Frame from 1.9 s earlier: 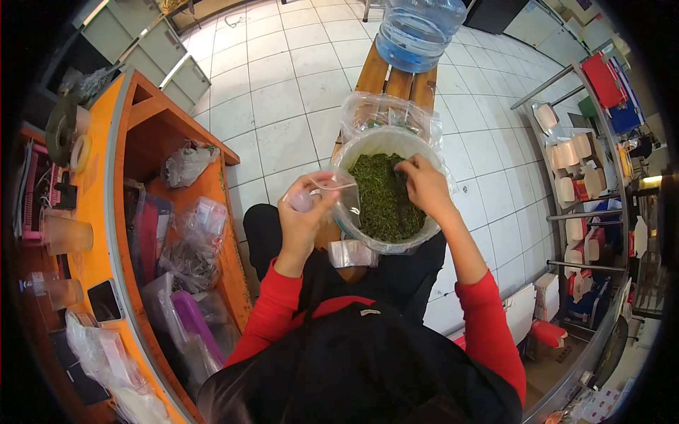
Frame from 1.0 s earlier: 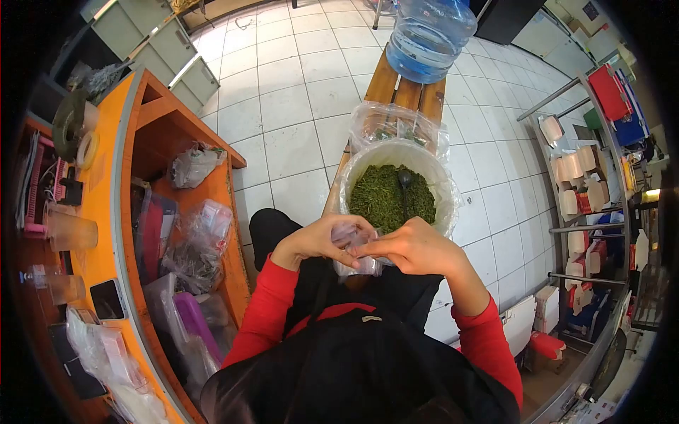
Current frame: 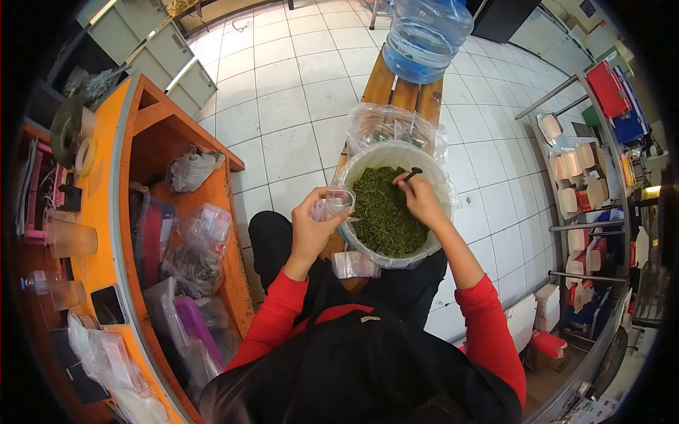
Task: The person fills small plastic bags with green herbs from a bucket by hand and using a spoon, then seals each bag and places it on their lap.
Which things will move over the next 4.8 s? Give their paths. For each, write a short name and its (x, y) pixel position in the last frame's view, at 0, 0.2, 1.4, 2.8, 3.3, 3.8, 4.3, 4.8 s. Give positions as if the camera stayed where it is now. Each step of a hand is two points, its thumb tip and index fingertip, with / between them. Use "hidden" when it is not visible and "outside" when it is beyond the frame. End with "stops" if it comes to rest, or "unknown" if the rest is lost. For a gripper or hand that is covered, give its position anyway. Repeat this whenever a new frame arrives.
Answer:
black long-handled spoon: (405, 178) (420, 182) hidden (415, 202) stops
small clear zip bag: (338, 204) (353, 201) (391, 199) (409, 192) hidden hidden hidden hidden
small clear zip bag: hidden hidden hidden hidden (368, 196) (383, 198) (387, 205) (392, 203)
bunch of empty zip bags: (320, 210) (336, 207) (378, 205) (351, 194) (355, 191) (355, 198) (348, 217) (356, 219)
left hand: (349, 212)/(341, 194) (362, 209)/(355, 191) (404, 206)/(381, 172) (378, 192)/(380, 181) (359, 186)/(365, 179) (372, 193)/(373, 191) (377, 208)/(359, 212) (381, 221)/(379, 217)
right hand: (403, 184)/(399, 184) (406, 189)/(401, 193) (408, 206)/(407, 200) (423, 178)/(418, 175) (383, 202)/(387, 173) (396, 201)/(397, 190) (405, 210)/(411, 211) (382, 226)/(388, 226)

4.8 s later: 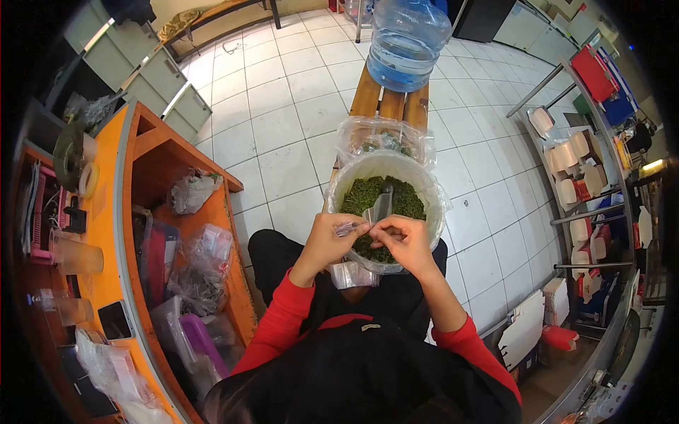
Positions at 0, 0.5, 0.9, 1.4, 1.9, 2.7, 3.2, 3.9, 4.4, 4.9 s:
black long-handled spoon: (387, 195) (387, 195) (387, 195) (387, 195) (384, 188) (388, 176) (419, 185) (387, 204) stops
small clear zip bag: (379, 210) (373, 212) (372, 231) (369, 228) (294, 220) (307, 213) (360, 195) (380, 195) (382, 206) (376, 214)
bunch of empty zip bags: (345, 228) (350, 229) (353, 253) (314, 236) (275, 217) (295, 219) hidden hidden (349, 207) (345, 214)
left hand: (369, 228)/(367, 225) (368, 229)/(366, 225) (359, 251)/(351, 248) (374, 237)/(365, 213) (299, 205)/(284, 191) (322, 210)/(311, 194) (362, 203)/(356, 185) (387, 203)/(375, 185) (376, 200)/(375, 194) (370, 206)/(371, 201)
right hand: (371, 232)/(376, 232) (375, 237)/(379, 234) (384, 235)/(392, 243) (389, 215)/(388, 227) (390, 193)/(385, 189) (378, 182)/(374, 185) (416, 184)/(406, 189) (414, 217)/(401, 196) (395, 194)/(400, 191) (378, 209)/(381, 207)

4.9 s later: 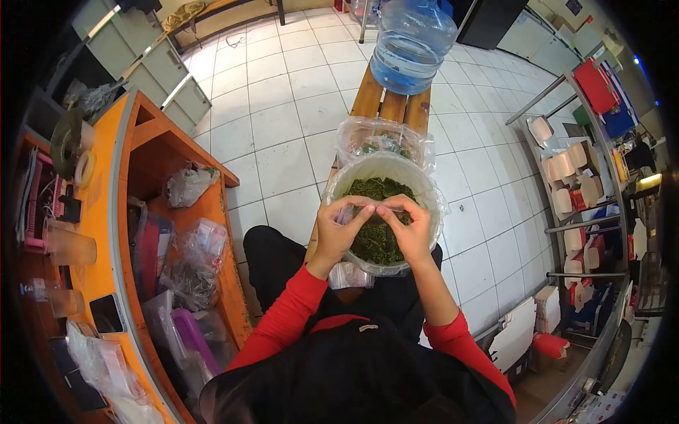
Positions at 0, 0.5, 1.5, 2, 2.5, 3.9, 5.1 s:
black long-handled spoon: (389, 207) (389, 207) (389, 207) (389, 207) (389, 207) (392, 193) (410, 224)
small clear zip bag: hidden hidden (365, 227) (371, 216) (367, 218) (304, 193) (376, 209)
bunch of empty zip bags: (345, 214) (344, 215) (348, 200) (339, 221) (360, 239) (293, 201) hidden
left hand: (370, 208)/(371, 203) (371, 210)/(371, 203) (363, 206)/(362, 201) (359, 209)/(348, 202) (365, 234)/(365, 229) (321, 195)/(306, 179) (387, 220)/(375, 199)
right hand: (378, 211)/(381, 209) (380, 215)/(377, 207) (378, 217)/(381, 213) (383, 221)/(388, 216) (373, 239)/(376, 242) (395, 203)/(392, 201) (406, 222)/(407, 213)

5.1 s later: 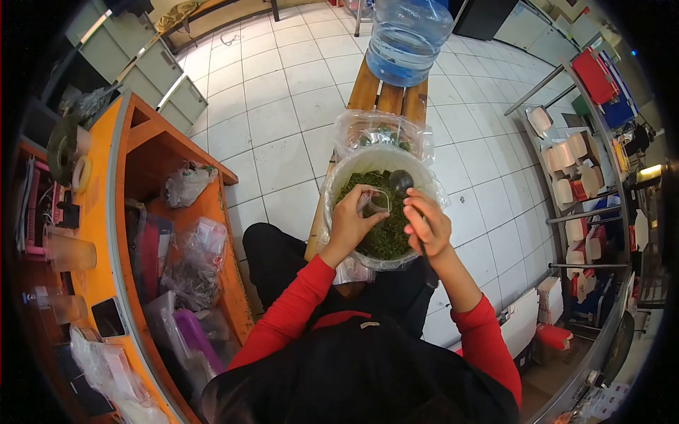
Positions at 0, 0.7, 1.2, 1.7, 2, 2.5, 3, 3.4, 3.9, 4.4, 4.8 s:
black long-handled spoon: (410, 217) hidden hidden (384, 204) (384, 204) (384, 204) (384, 204) hidden hidden hidden (393, 170)
small clear zip bag: (375, 202) (383, 205) (380, 210) (410, 146) hidden hidden hidden hidden hidden hidden hidden
small clear zip bag: hidden hidden hidden (335, 200) (354, 198) (366, 202) (378, 195) (381, 202) (369, 189) (304, 179) (288, 180)
left hand: (386, 214)/(373, 192) (377, 201)/(377, 191) (374, 199)/(375, 195) (327, 185)/(343, 172) (347, 184)/(352, 165) (356, 194)/(354, 188) (357, 201)/(347, 190) (366, 212)/(363, 212) (361, 189)/(354, 183) (311, 170)/(292, 149) (302, 181)/(290, 165)
right hand: (405, 215)/(406, 206) (399, 197)/(403, 194) (384, 201)/(388, 201) (434, 148)/(428, 133) (380, 190)/(388, 160) (379, 211)/(378, 199) (376, 212)/(379, 213) (376, 219)/(380, 223) (380, 189)/(391, 194) (378, 203)/(372, 199) (382, 178)/(379, 175)

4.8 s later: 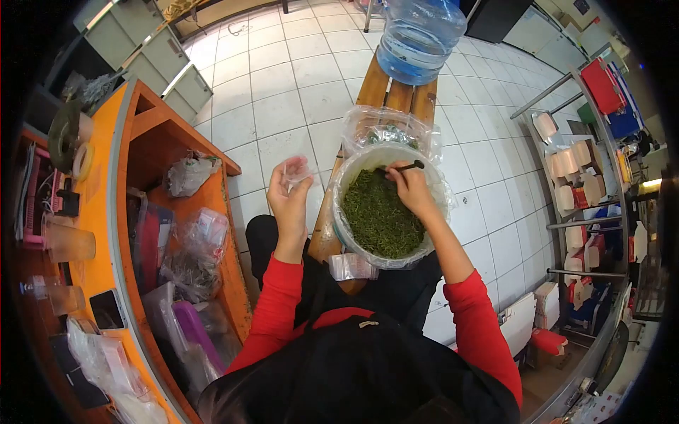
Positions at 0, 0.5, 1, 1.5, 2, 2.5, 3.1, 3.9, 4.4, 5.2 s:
black long-handled spoon: (403, 169) (427, 178) (424, 210) (408, 203) (393, 198) stops
small clear zip bag: (298, 174) (368, 191) (388, 190) (389, 192) (380, 227) (371, 237) (398, 211) (394, 220) (450, 124) hidden
left hand: (312, 176)/(301, 159) (365, 198)/(368, 179) (394, 202)/(384, 181) (392, 211)/(380, 180) (383, 189)/(387, 184) (358, 173)/(361, 169) (387, 199)/(387, 191) (390, 209)/(391, 205) (308, 195)/(308, 193) (350, 276)/(355, 250)
right hand: (391, 176)/(388, 173) (419, 178)/(409, 188) (423, 206)/(414, 193) (404, 201)/(403, 197) (392, 197)/(399, 186) (373, 237)/(375, 230) (410, 202)/(409, 202) (398, 210)/(398, 209) (470, 133)/(469, 116) (374, 266)/(378, 258)

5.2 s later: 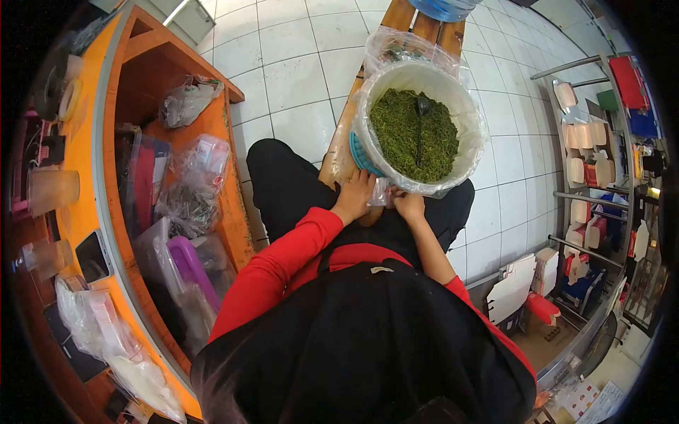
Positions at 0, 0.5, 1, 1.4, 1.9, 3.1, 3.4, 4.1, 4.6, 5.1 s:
small clear zip bag: hidden hidden hidden hidden hidden hidden (401, 188) (432, 147) (419, 145) (419, 140)
bunch of empty zip bags: hidden (384, 196) (384, 196) (387, 198) (389, 197) (371, 178) (372, 173) (388, 169) (391, 168) (383, 151)
left hand: (364, 204)/(373, 176) (374, 212)/(378, 177) (378, 214)/(381, 178) (378, 214)/(383, 179) (379, 214)/(385, 180) (402, 176)/(412, 166) (400, 173)/(403, 169) (419, 167)/(415, 162) (405, 173)/(406, 159) (399, 162)/(392, 156)
right hand: (390, 195)/(394, 188) (391, 202)/(406, 185) (388, 203)/(398, 185) (398, 199)/(408, 185) (393, 202)/(403, 189) (399, 192)/(400, 183) (419, 195)/(414, 184) (411, 175)/(419, 175) (412, 173)/(415, 169) (429, 160)/(436, 172)

